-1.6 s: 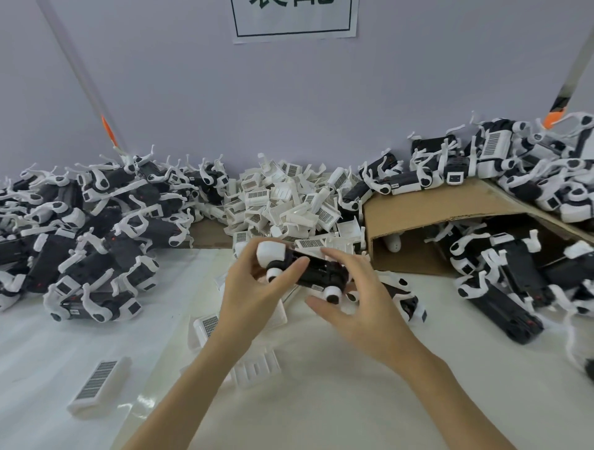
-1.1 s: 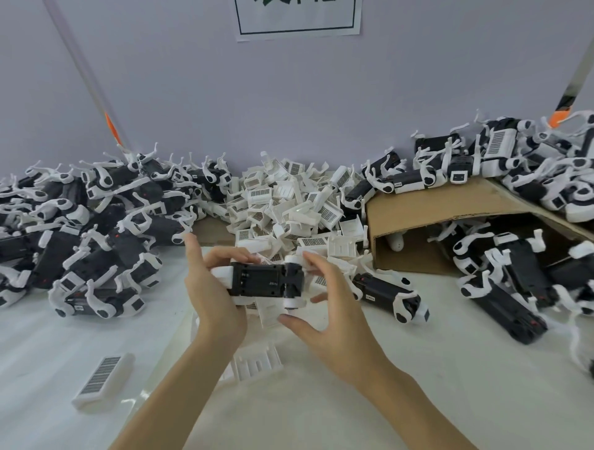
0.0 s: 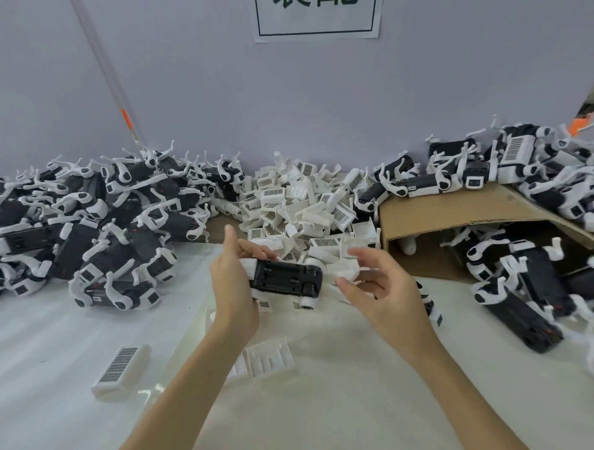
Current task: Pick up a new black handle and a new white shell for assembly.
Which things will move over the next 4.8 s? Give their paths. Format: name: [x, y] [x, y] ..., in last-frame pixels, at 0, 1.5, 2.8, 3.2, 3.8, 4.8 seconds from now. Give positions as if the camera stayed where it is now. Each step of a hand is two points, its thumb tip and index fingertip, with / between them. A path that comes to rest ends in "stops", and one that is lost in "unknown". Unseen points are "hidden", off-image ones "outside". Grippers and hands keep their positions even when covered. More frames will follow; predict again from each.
black handle with white legs: [283, 277] [324, 293] [328, 287] [326, 288] [329, 284] [325, 292]
white shell with barcode: [342, 270] [329, 280] [332, 276] [331, 280] [334, 284] [335, 286]
left hand: [231, 226]/[261, 262] [321, 255]/[319, 257] [327, 286]/[320, 266] [333, 296]/[326, 270] [336, 295]/[325, 249] [329, 277]/[316, 263]
right hand: [338, 282]/[347, 255] [336, 309]/[319, 262] [325, 301]/[336, 272] [323, 304]/[327, 263] [329, 299]/[332, 270] [346, 270]/[335, 257]

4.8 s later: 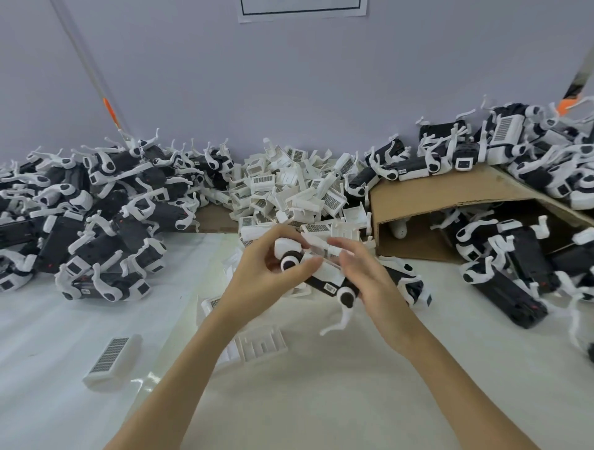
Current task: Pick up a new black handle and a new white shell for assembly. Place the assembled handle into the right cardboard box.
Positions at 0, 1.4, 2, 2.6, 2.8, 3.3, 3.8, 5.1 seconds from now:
black handle with white legs: [316, 276] [313, 272] [503, 111] stops
black handle with white legs: [137, 240] [137, 240] [137, 240] [137, 240] [134, 230] [165, 240] [326, 254] [308, 244]
left hand: [318, 261]/[305, 248] [281, 227]/[303, 249] [253, 219]/[273, 241] [180, 255]/[158, 239] [171, 264]/[153, 239] [196, 239]/[195, 231] [314, 268]/[319, 260] [295, 258]/[285, 212]
right hand: [335, 254]/[325, 241] [331, 267]/[316, 267] [425, 148]/[401, 159] [352, 232]/[329, 232] [348, 236]/[326, 236] [337, 244]/[315, 248] [337, 233]/[319, 241] [365, 215]/[318, 224]

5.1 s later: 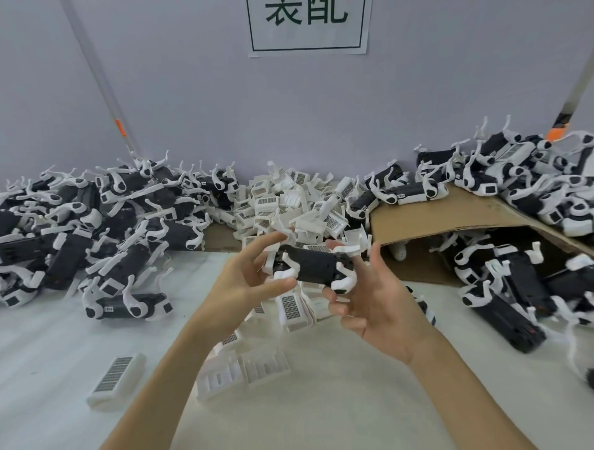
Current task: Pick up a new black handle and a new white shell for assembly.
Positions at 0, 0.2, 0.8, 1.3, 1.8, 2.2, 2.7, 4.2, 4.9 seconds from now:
black handle with white legs: [313, 266] [321, 267] [312, 271] [311, 274] [322, 276] [316, 278] [311, 272] [287, 272] [280, 276]
left hand: [300, 279]/[290, 234] [301, 270]/[291, 233] [293, 259]/[289, 238] [328, 292]/[304, 252] [325, 276]/[320, 257] [327, 287]/[299, 248] [299, 261]/[284, 228] [272, 239]/[277, 243] [267, 236]/[260, 254]
right hand: [367, 239]/[322, 247] [358, 248]/[328, 250] [331, 273]/[326, 255] [314, 298]/[314, 255] [326, 295]/[317, 256] [307, 297]/[319, 257] [311, 295]/[330, 251] [323, 260]/[311, 275] [325, 312]/[326, 301]

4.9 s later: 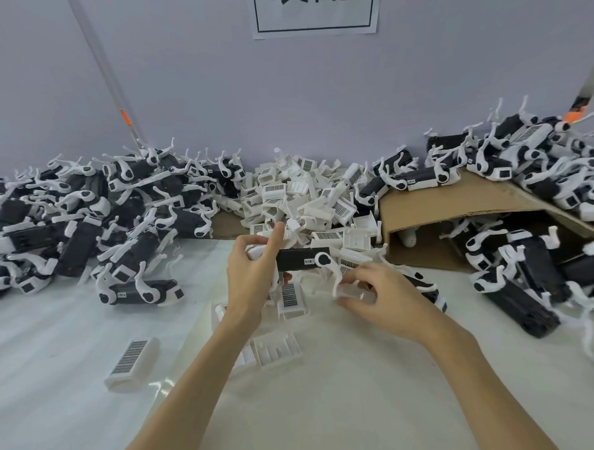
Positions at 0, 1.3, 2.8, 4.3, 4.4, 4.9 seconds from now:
black handle with white legs: [295, 259] [322, 286] [319, 283] [322, 263] [325, 263] [330, 265]
white shell with barcode: [355, 290] [325, 272] [318, 272] [323, 255] [325, 255] [330, 260]
left hand: [278, 222]/[270, 240] [309, 243]/[310, 253] [294, 235]/[304, 256] [328, 272]/[316, 243] [329, 272]/[316, 243] [331, 278]/[324, 251]
right hand: [336, 298]/[337, 286] [336, 266]/[330, 268] [314, 298]/[314, 257] [324, 279]/[330, 245] [327, 279]/[332, 245] [334, 280]/[329, 248]

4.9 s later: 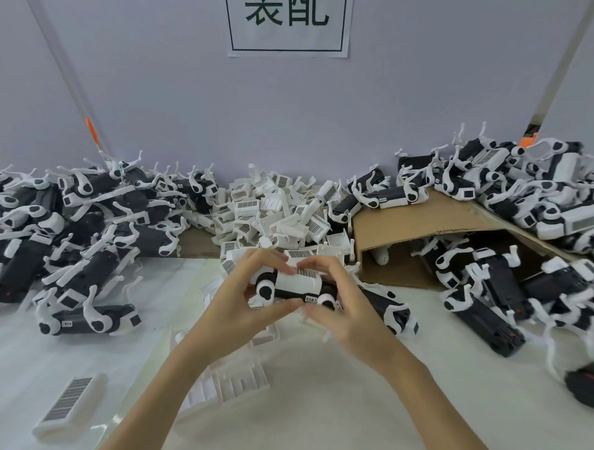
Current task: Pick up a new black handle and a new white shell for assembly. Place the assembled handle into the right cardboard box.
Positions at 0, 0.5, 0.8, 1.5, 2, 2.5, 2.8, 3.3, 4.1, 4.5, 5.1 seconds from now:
black handle with white legs: [295, 290] [293, 286] [280, 281] [280, 288] [294, 283] [292, 277] [293, 256] [551, 159] hidden hidden hidden
white shell with barcode: [299, 282] [298, 286] [288, 290] [290, 292] [302, 272] [303, 271] [300, 248] hidden hidden hidden hidden
black handle with white legs: [88, 320] [88, 320] [88, 320] [88, 320] [88, 320] [88, 320] [88, 320] [88, 320] [88, 320] [149, 267] [298, 293]
left hand: [300, 302]/[293, 272] [297, 297]/[286, 254] [285, 301]/[277, 259] [285, 274]/[280, 272] [284, 274]/[280, 256] [291, 265]/[277, 259] [234, 239]/[261, 247] [244, 251]/[253, 265] [152, 295]/[162, 275] [214, 264]/[217, 259] [297, 276]/[274, 245]
right hand: [302, 304]/[298, 270] [298, 295]/[299, 283] [285, 297]/[297, 271] [280, 307]/[289, 264] [293, 292]/[305, 258] [293, 295]/[302, 256] [309, 269]/[309, 271] [363, 214]/[333, 226] [329, 270]/[317, 279] [298, 289]/[298, 311] [321, 266]/[303, 276]

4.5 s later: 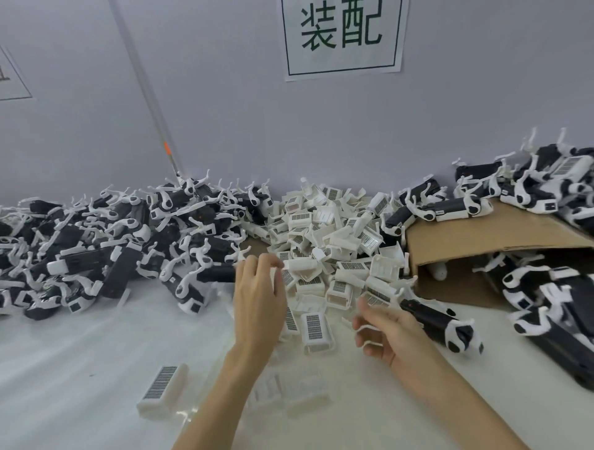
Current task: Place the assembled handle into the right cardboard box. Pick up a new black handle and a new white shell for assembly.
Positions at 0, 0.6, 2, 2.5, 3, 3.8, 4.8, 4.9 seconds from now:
black handle with white legs: [227, 275] [363, 306] [352, 285] [347, 283] [372, 306] [353, 304] [345, 293] [345, 296]
left hand: [275, 273]/[278, 268] [355, 288]/[332, 258] [308, 251]/[322, 260] [331, 280]/[320, 258] [379, 332]/[361, 278] [322, 267]/[335, 271] [322, 267]/[328, 281] [323, 262]/[332, 278]
right hand: [355, 302]/[354, 323] [378, 280]/[357, 288] [348, 309]/[357, 281] [356, 306]/[361, 273] [353, 326]/[347, 293] [345, 321]/[356, 287] [363, 293]/[362, 274] [361, 293]/[361, 279]

